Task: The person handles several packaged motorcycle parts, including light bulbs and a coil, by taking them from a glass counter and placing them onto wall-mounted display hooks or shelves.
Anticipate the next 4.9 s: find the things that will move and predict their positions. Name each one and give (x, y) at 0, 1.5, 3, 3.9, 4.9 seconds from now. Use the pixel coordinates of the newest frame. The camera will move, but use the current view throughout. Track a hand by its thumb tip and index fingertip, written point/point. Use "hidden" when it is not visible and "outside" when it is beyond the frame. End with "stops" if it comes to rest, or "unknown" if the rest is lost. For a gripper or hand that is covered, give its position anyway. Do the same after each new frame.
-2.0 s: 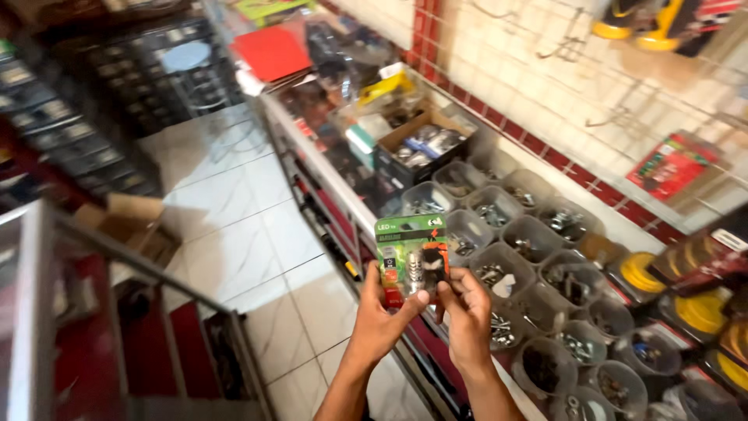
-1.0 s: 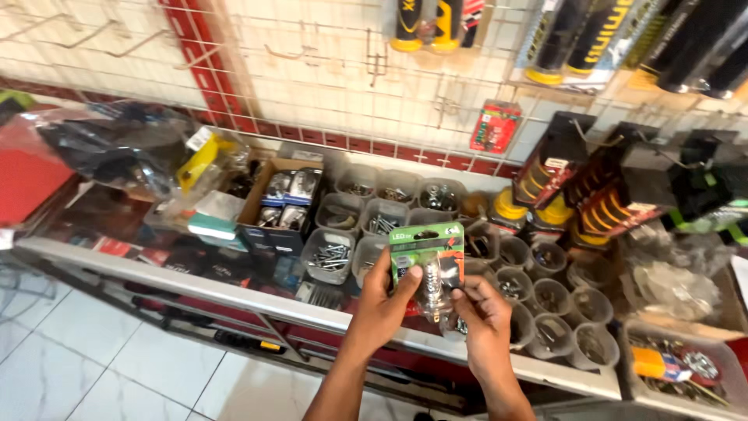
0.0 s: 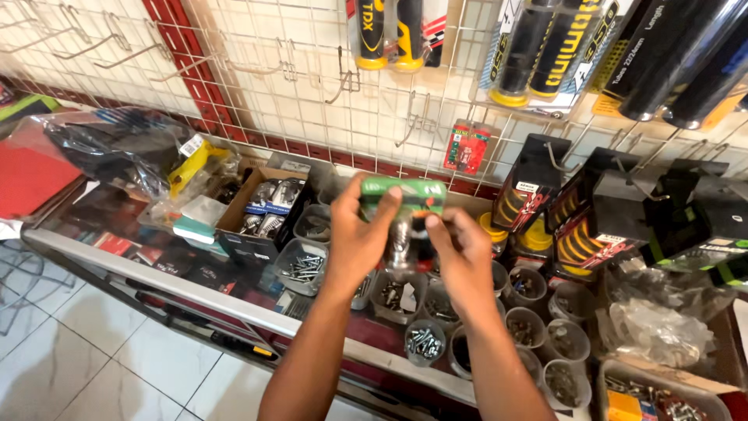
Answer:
green LED bulb blister pack: (401, 222) (401, 132) (401, 130) stops
left hand: (397, 191)/(395, 192) (389, 107)/(375, 108) (391, 124)/(394, 102) (378, 215)/(376, 178) (289, 366)/(265, 340)
right hand: (430, 220)/(424, 225) (385, 160)/(413, 127) (386, 175)/(401, 124) (396, 235)/(394, 198) (314, 366)/(294, 331)

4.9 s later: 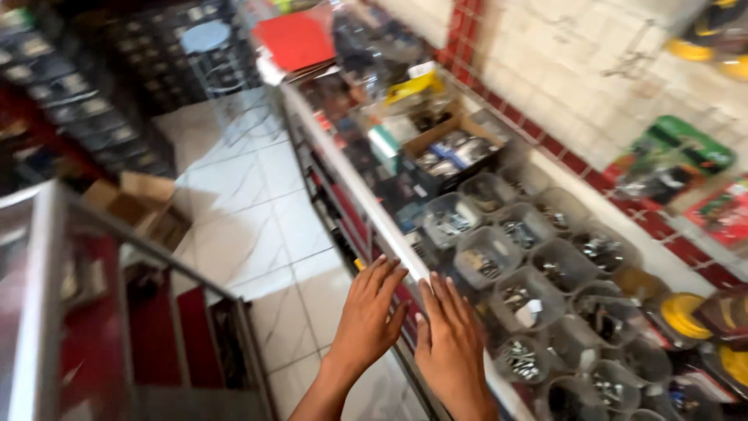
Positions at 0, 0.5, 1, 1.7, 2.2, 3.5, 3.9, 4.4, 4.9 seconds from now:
left hand: (405, 304)/(402, 269) (279, 396)/(260, 368) outside outside outside outside outside outside outside
right hand: (424, 319)/(426, 280) (311, 400)/(301, 362) outside outside outside outside outside outside outside

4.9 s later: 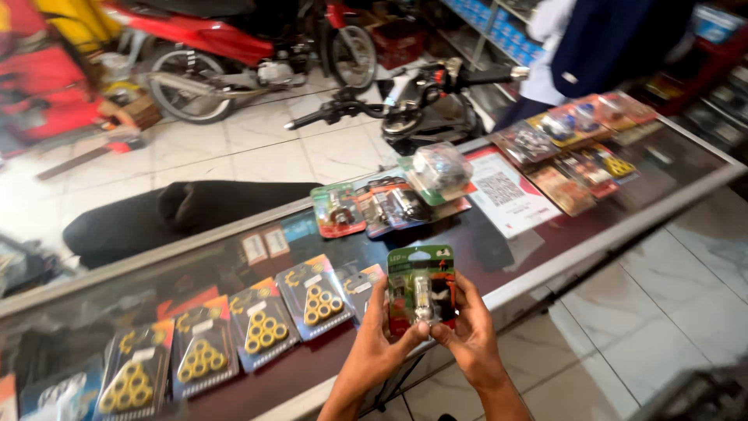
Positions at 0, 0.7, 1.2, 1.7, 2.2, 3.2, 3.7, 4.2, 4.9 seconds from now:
green LED bulb blister pack: (421, 290) (611, 408) outside outside outside outside hidden hidden hidden
left hand: (427, 327)/(396, 274) (521, 400)/(502, 324) outside outside outside outside outside unknown
right hand: (427, 326)/(444, 270) (522, 402)/(555, 337) outside outside outside outside outside unknown

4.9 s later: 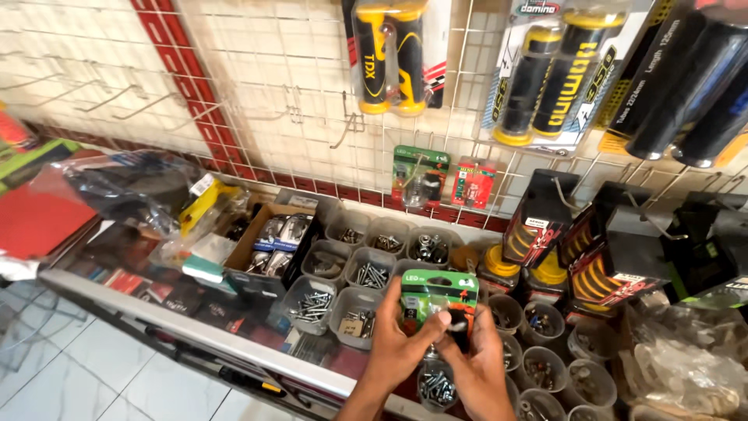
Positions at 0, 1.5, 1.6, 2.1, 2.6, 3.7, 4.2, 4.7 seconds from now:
green LED bulb blister pack: (438, 309) (398, 209) (397, 211) (409, 194) (413, 187) stops
left hand: (446, 315)/(434, 285) (381, 174)/(389, 171) (383, 175)/(390, 173) (395, 174)/(396, 173) (396, 170)/(387, 168) (389, 189)/(380, 180) (387, 191)/(377, 181) (386, 219)/(375, 195)
right hand: (437, 335)/(448, 307) (415, 189)/(411, 185) (414, 190)/(410, 186) (421, 180)/(422, 173) (426, 173)/(435, 166) (418, 202)/(431, 192) (422, 208)/(436, 196) (405, 241)/(427, 218)

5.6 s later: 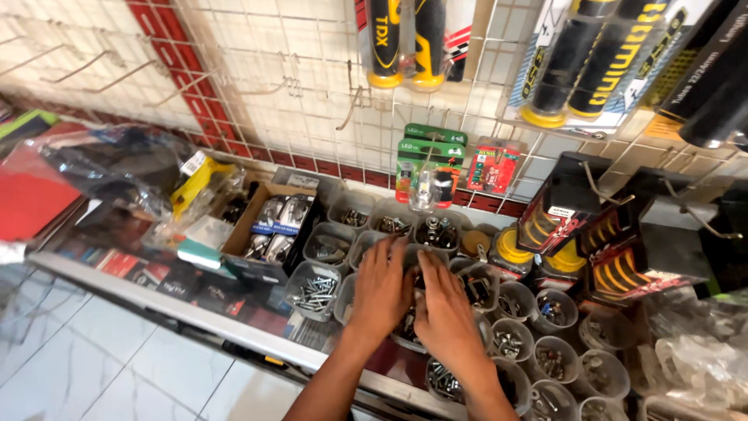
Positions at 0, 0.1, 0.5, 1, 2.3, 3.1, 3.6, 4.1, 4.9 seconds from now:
left hand: (410, 272)/(403, 237) (412, 287)/(410, 252) (395, 326)/(392, 284) (332, 392)/(312, 351) outside outside unknown
right hand: (424, 298)/(424, 252) (431, 312)/(425, 259) (415, 341)/(405, 291) (356, 387)/(334, 339) outside outside outside unknown

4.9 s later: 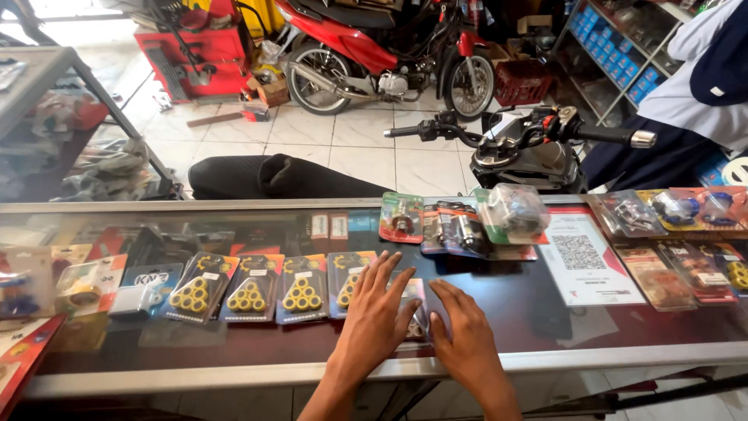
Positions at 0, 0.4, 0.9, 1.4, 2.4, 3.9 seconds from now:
green LED bulb blister pack: (402, 218) (402, 218) (401, 217) (389, 209) (387, 208) (423, 299)
left hand: (416, 303)/(411, 268) (405, 267)/(398, 233) (395, 222)/(375, 213) (383, 207)/(372, 208) (376, 217)/(364, 205) (415, 304)/(436, 301)
right hand: (435, 315)/(435, 283) (428, 297)/(423, 263) (407, 243)/(405, 217) (380, 234)/(383, 205) (382, 226)/(385, 203) (448, 324)/(470, 286)

